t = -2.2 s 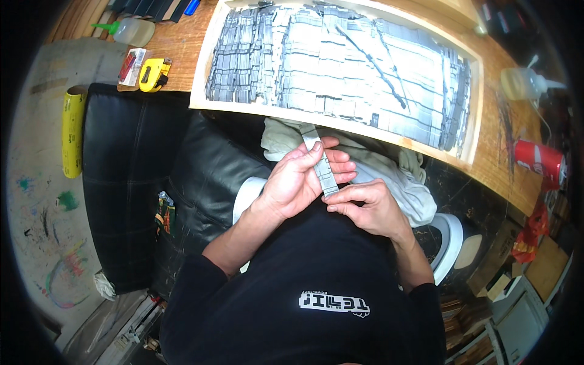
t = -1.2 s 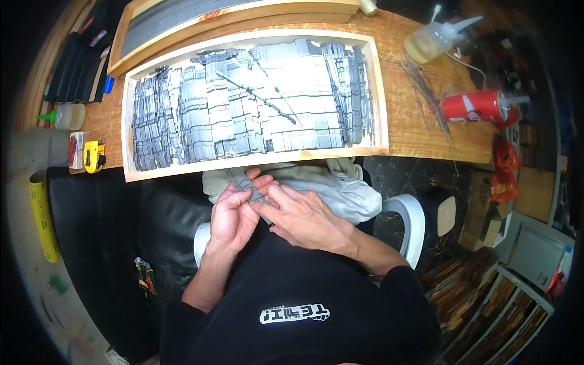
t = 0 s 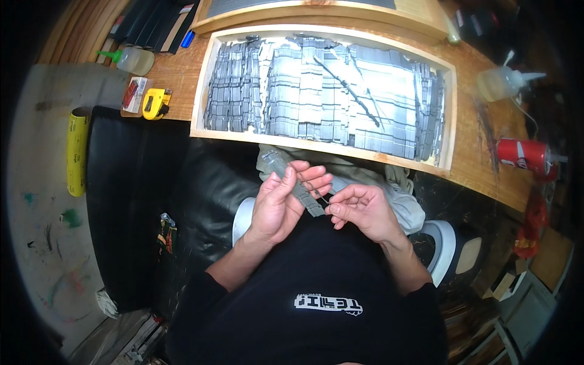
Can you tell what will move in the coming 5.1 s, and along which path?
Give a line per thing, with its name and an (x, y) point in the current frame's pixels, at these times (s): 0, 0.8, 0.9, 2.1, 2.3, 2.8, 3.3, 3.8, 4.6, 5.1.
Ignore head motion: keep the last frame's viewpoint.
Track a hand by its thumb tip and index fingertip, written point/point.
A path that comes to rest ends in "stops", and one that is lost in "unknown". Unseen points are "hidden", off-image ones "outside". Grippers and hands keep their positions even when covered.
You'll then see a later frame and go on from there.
wide stack of thin gray metal strips: (296, 185) (310, 186) (321, 191) (354, 193) (355, 207) (355, 213) (357, 218) (360, 220) (358, 213) (357, 210)
left hand: (284, 167)/(304, 163) (301, 170)/(324, 157) (313, 173)/(337, 162) (365, 182)/(365, 175) (366, 196)/(371, 183) (365, 204)/(371, 193) (371, 206)/(373, 202) (370, 206)/(375, 200) (367, 201)/(370, 196) (366, 196)/(373, 194)
right hand: (333, 207)/(330, 202) (330, 239)/(325, 227) (335, 242)/(329, 232) (349, 232)/(352, 224) (437, 229)/(423, 208) (466, 219)/(440, 198) (468, 217)/(438, 198) (465, 212)/(435, 199) (466, 207)/(436, 198) (372, 186)/(363, 174)

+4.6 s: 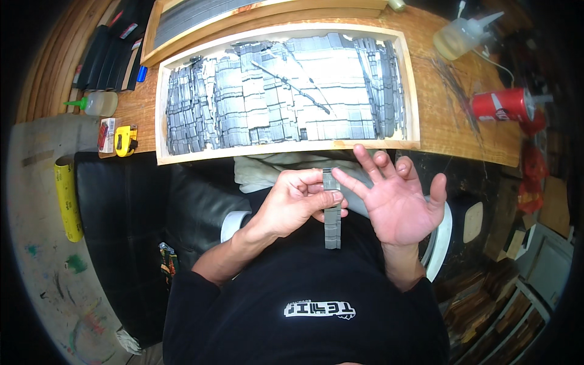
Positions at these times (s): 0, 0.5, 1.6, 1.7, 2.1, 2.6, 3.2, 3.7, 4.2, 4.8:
wide stack of thin gray metal strips: (332, 209) (331, 207) (324, 194) (325, 194) (329, 193) (334, 190) (314, 199) (321, 195) stops
left hand: (339, 195)/(342, 189) (336, 190)/(345, 186) (330, 178)/(337, 178) (330, 174)/(336, 175) (337, 173)/(364, 165) (340, 194)/(348, 183) (322, 203)/(326, 193) stops
right hand: (445, 178)/(405, 176) (341, 179)/(331, 168) (328, 165)/(321, 170) (326, 160)/(320, 169) (345, 189)/(347, 169) (333, 201)/(335, 179) (316, 203)/(315, 192) (325, 197)/(326, 183) (326, 199)/(333, 190) (327, 196)/(332, 189)

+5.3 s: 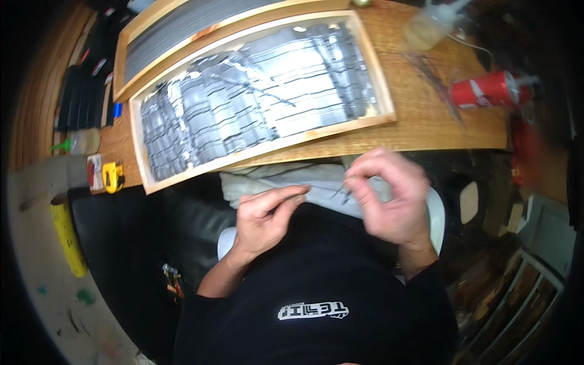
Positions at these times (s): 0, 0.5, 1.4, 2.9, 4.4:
wide stack of thin gray metal strips: (294, 197) (319, 180) (306, 199) (305, 197) (322, 211)
left hand: (303, 197)/(306, 187) (323, 179)/(328, 165) (314, 204)/(318, 192) (314, 203)/(316, 188) (328, 193)/(336, 193)
right hand: (357, 175)/(359, 173) (336, 177)/(337, 164) (307, 203)/(306, 193) (310, 199)/(313, 193) (323, 181)/(316, 180)

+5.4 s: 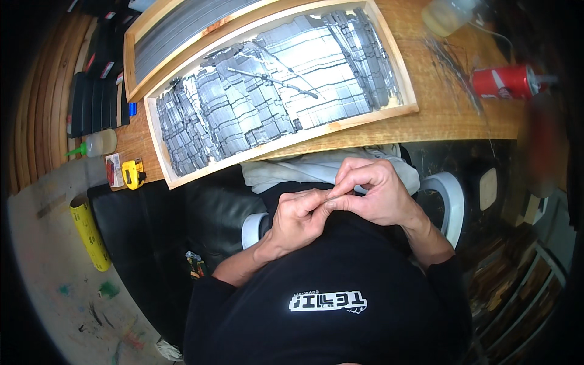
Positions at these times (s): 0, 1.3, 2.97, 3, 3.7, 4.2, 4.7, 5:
wide stack of thin gray metal strips: (328, 201) (324, 196) (329, 189) (332, 190) (334, 179) (334, 180) (326, 177) (314, 177)
narrow stack of thin gray metal strips: hidden hidden hidden hidden hidden hidden (346, 184) (366, 159)
right hand: (330, 207)/(330, 196) (331, 196)/(331, 188) (433, 106)/(431, 101) (404, 126)/(403, 123) (351, 230)/(345, 219) (344, 217)/(347, 211) (354, 197)/(360, 194) (366, 191)/(373, 191)

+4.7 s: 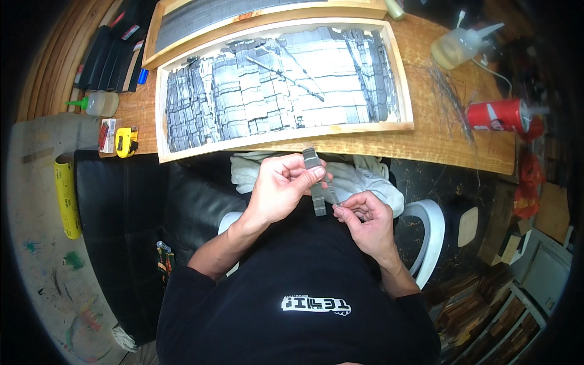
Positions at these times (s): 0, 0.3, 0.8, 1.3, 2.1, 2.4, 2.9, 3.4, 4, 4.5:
wide stack of thin gray metal strips: (316, 182) (305, 180) (330, 193) (326, 211) (299, 177) (251, 158) (236, 153) (238, 150) (243, 161) (288, 161)
narrow stack of thin gray metal strips: (333, 194) (356, 173) (336, 184) (334, 204) (352, 174) outside outside outside hidden hidden
left hand: (321, 171)/(324, 168) (312, 176)/(316, 169) (337, 188)/(340, 185) (334, 203)/(341, 200) (306, 178)/(312, 171) (263, 158)/(267, 149) (251, 155)/(255, 147) (251, 153)/(256, 146) (233, 141)/(244, 136) (275, 142)/(294, 134)
right hand: (339, 208)/(345, 206) (352, 205)/(358, 205) (332, 223)/(340, 220) (338, 169)/(333, 173) (363, 135)/(359, 123) outside outside outside (246, 44)/(257, 37) (309, 216)/(295, 205)

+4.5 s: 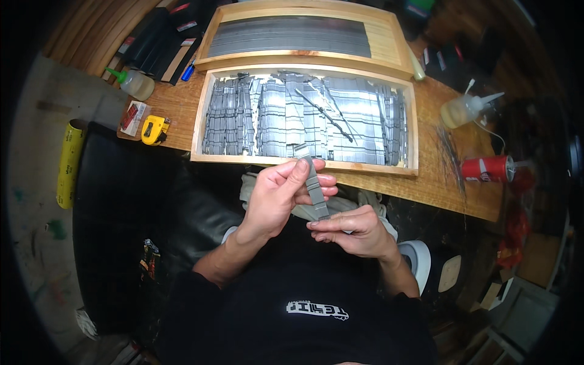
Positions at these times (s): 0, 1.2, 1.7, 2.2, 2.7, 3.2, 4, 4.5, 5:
wide stack of thin gray metal strips: (313, 185) (334, 217) (337, 208) (395, 39) (373, 47) (374, 52) (374, 52) (372, 43) (372, 43)
left hand: (308, 167)/(321, 164) (341, 223)/(345, 222) (341, 218)/(344, 202) (265, 132)/(237, 104) (263, 128)/(239, 107) (265, 129)/(241, 109) (265, 128)/(242, 110) (259, 129)/(241, 111) (246, 121)/(233, 107)
right hand: (320, 237)/(311, 225) (338, 208)/(339, 193) (344, 196)/(340, 184) (395, 5)/(394, 3) (365, 21)/(366, 23) (365, 28)/(367, 29) (364, 29)/(367, 29) (307, 44)/(291, 45) unknown

